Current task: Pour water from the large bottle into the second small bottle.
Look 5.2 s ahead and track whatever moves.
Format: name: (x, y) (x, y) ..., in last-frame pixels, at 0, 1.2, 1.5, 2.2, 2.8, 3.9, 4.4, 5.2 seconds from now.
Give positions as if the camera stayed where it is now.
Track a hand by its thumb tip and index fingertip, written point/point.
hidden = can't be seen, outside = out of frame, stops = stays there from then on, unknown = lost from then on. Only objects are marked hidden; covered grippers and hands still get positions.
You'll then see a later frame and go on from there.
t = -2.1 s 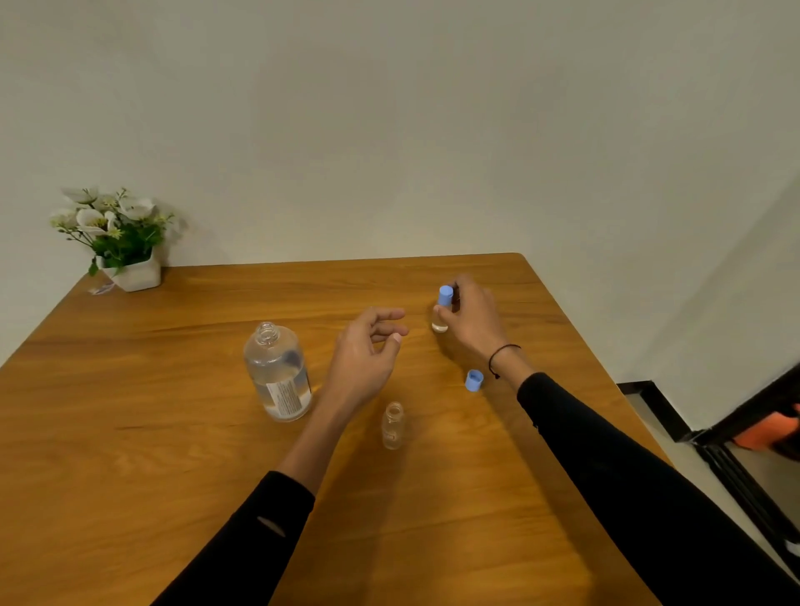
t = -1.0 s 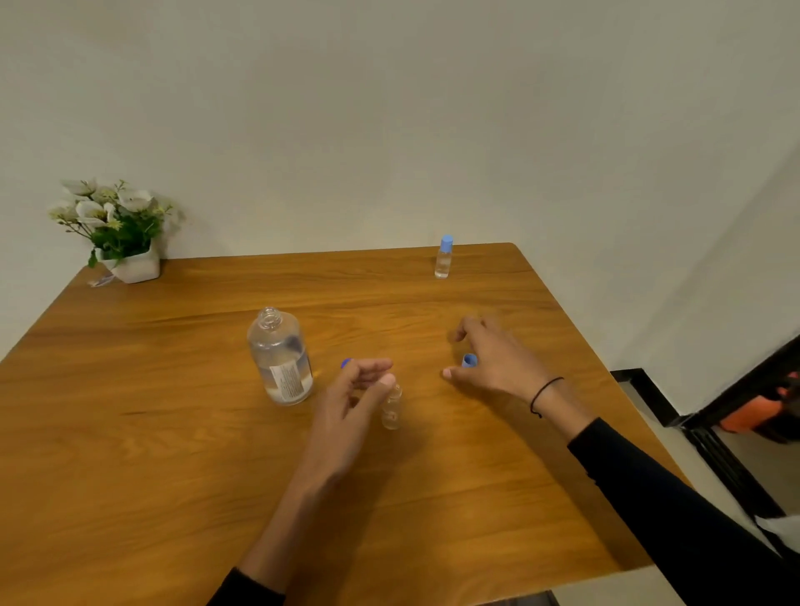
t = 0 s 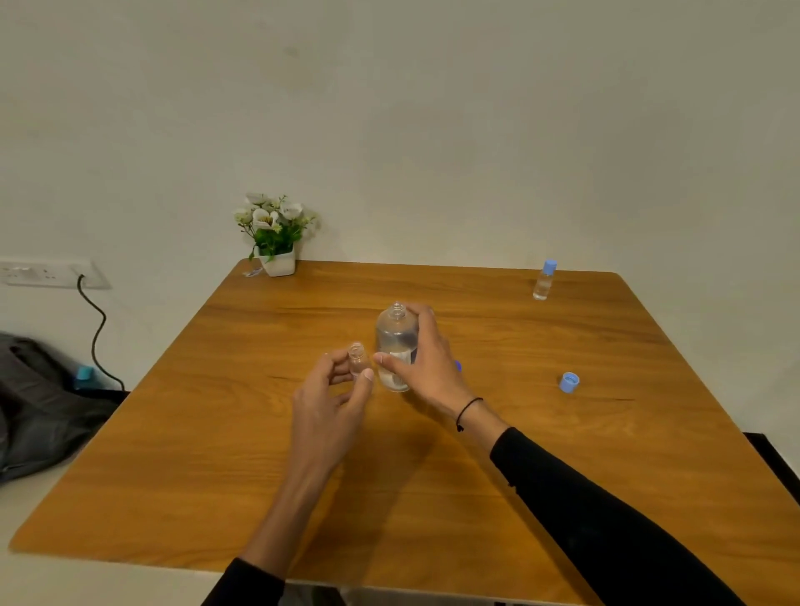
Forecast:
large clear bottle with label: (396, 347) (441, 348) (443, 347) (449, 346) (452, 344) (457, 340) stops
small clear bottle: (358, 362) (399, 359) (401, 361) (401, 361) (403, 360) stops
left hand: (369, 372)/(364, 352) (404, 368)/(401, 342) (406, 369)/(403, 344) (409, 369)/(405, 341) (411, 368)/(406, 343) stops
right hand: (376, 356)/(402, 309) (433, 372)/(417, 312) (435, 372)/(420, 312) (445, 370)/(422, 312) (449, 368)/(424, 312) (452, 361)/(424, 309) stops

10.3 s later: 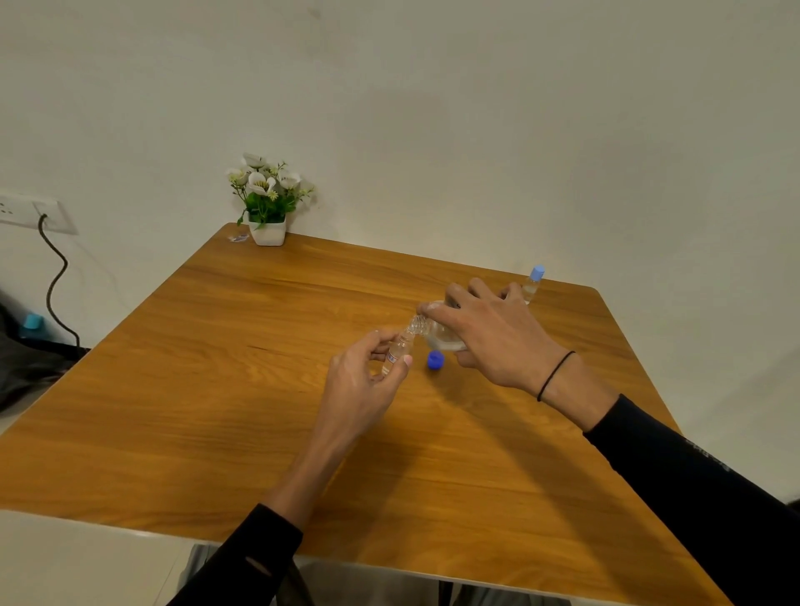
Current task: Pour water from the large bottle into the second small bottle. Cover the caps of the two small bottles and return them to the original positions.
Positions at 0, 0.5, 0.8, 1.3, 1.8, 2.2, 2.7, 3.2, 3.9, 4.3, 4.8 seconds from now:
large clear bottle with label: (450, 327) (450, 328) (451, 327) (449, 329) (448, 342) (448, 364) (451, 358) stops
small clear bottle: (398, 349) (398, 348) (399, 347) (400, 343) (401, 338) (400, 338) (413, 333) (438, 347) (523, 393) (539, 411) (551, 423)
light blue small cap: hidden hidden hidden hidden hidden (545, 384) (549, 383) (551, 382) (557, 369) (565, 390) (573, 410)
left hand: (408, 355)/(404, 329) (407, 356)/(404, 329) (408, 356)/(406, 329) (407, 352)/(403, 326) (405, 345)/(400, 322) (405, 345)/(402, 321) (416, 342)/(413, 318) (440, 356)/(437, 329) (521, 399)/(524, 375) (542, 418)/(542, 393) (550, 428)/(554, 413)
right hand: (449, 348)/(419, 297) (451, 348)/(419, 297) (451, 348)/(421, 298) (447, 347)/(424, 295) (436, 364)/(432, 303) (424, 374)/(450, 319) (504, 352)/(508, 332) (544, 377)/(546, 377) (547, 370)/(565, 362) (537, 395)/(556, 389) (569, 417)/(551, 415)

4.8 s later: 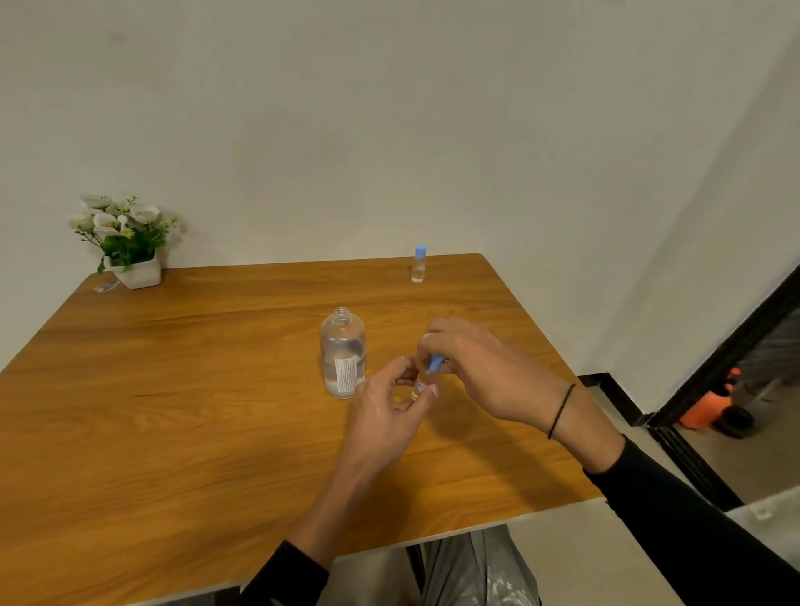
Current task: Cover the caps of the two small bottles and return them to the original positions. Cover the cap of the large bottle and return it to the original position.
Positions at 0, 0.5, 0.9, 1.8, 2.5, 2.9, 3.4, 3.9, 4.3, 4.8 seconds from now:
small clear bottle with light blue cap: (419, 267) (419, 267) (419, 267) (419, 267) (419, 265) (426, 249) stops
small clear bottle: (425, 380) (427, 381) (428, 381) (456, 346) (465, 284) (450, 255) (446, 248) stops
light blue small cap: (436, 362) (439, 361) (441, 360) (460, 323) (469, 264) (453, 238) (449, 232) stops
left hand: (432, 385)/(432, 370) (437, 386)/(432, 361) (440, 385)/(438, 360) (457, 361)/(455, 331) (432, 272)/(408, 263) (435, 260)/(419, 255) (435, 263)/(410, 257) (446, 310)/(437, 297) (412, 396)/(401, 383) (349, 370)/(297, 335)
right hand: (444, 370)/(425, 373) (438, 372)/(427, 352) (438, 363)/(445, 358) (451, 344)/(457, 338) (460, 286)/(469, 280) (446, 256)/(452, 257) (444, 259)/(455, 255) (452, 300)/(453, 294) (407, 376)/(409, 351) (346, 377)/(348, 344)

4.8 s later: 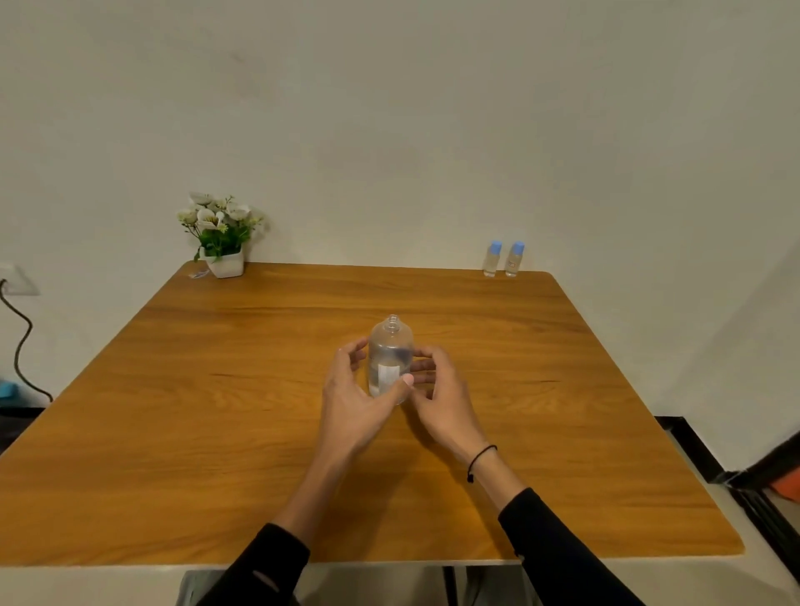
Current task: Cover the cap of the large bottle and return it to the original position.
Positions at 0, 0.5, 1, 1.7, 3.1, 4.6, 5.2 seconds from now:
large clear bottle with label: (390, 356) (362, 361) stops
dark blue bottle cap: (395, 358) (395, 358) (399, 348) (363, 307) (357, 312) stops
left hand: (410, 376)/(364, 336) (385, 376)/(347, 343) (382, 371)/(350, 335) stops
right hand: (406, 382)/(410, 350) (407, 367)/(411, 341) (393, 349)/(393, 341) (356, 314)/(369, 300) (335, 318)/(371, 307) (347, 313)/(369, 305) (351, 329)/(346, 303)

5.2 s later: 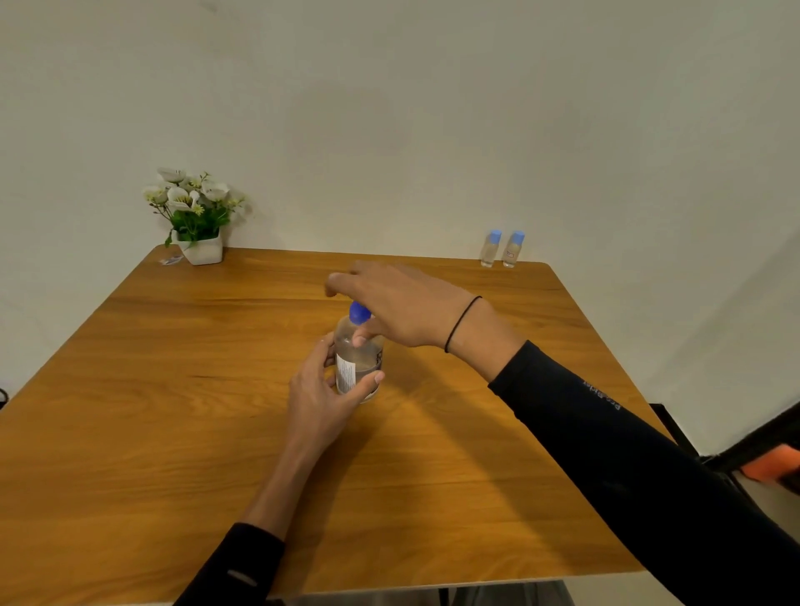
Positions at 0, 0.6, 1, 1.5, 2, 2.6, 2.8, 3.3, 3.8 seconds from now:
large clear bottle with label: (359, 357) (359, 357) (358, 357) (359, 357) (358, 357) (358, 356) (359, 357) (313, 307) (259, 247)
dark blue bottle cap: (360, 312) (358, 313) (358, 314) (358, 312) (356, 311) (359, 311) (358, 308) (310, 265) (253, 207)
left hand: (382, 375)/(351, 331) (381, 375)/(349, 331) (381, 374)/(347, 331) (381, 375)/(349, 331) (381, 374)/(350, 330) (381, 375)/(351, 333) (381, 376)/(353, 333) (334, 319)/(298, 284) (279, 258)/(249, 240)
right hand: (349, 332)/(344, 302) (366, 316)/(361, 314) (361, 319)/(345, 312) (359, 318)/(364, 312) (343, 321)/(370, 312) (355, 332)/(346, 306) (346, 319)/(371, 305) (363, 378)/(368, 337) (361, 412)/(371, 392)

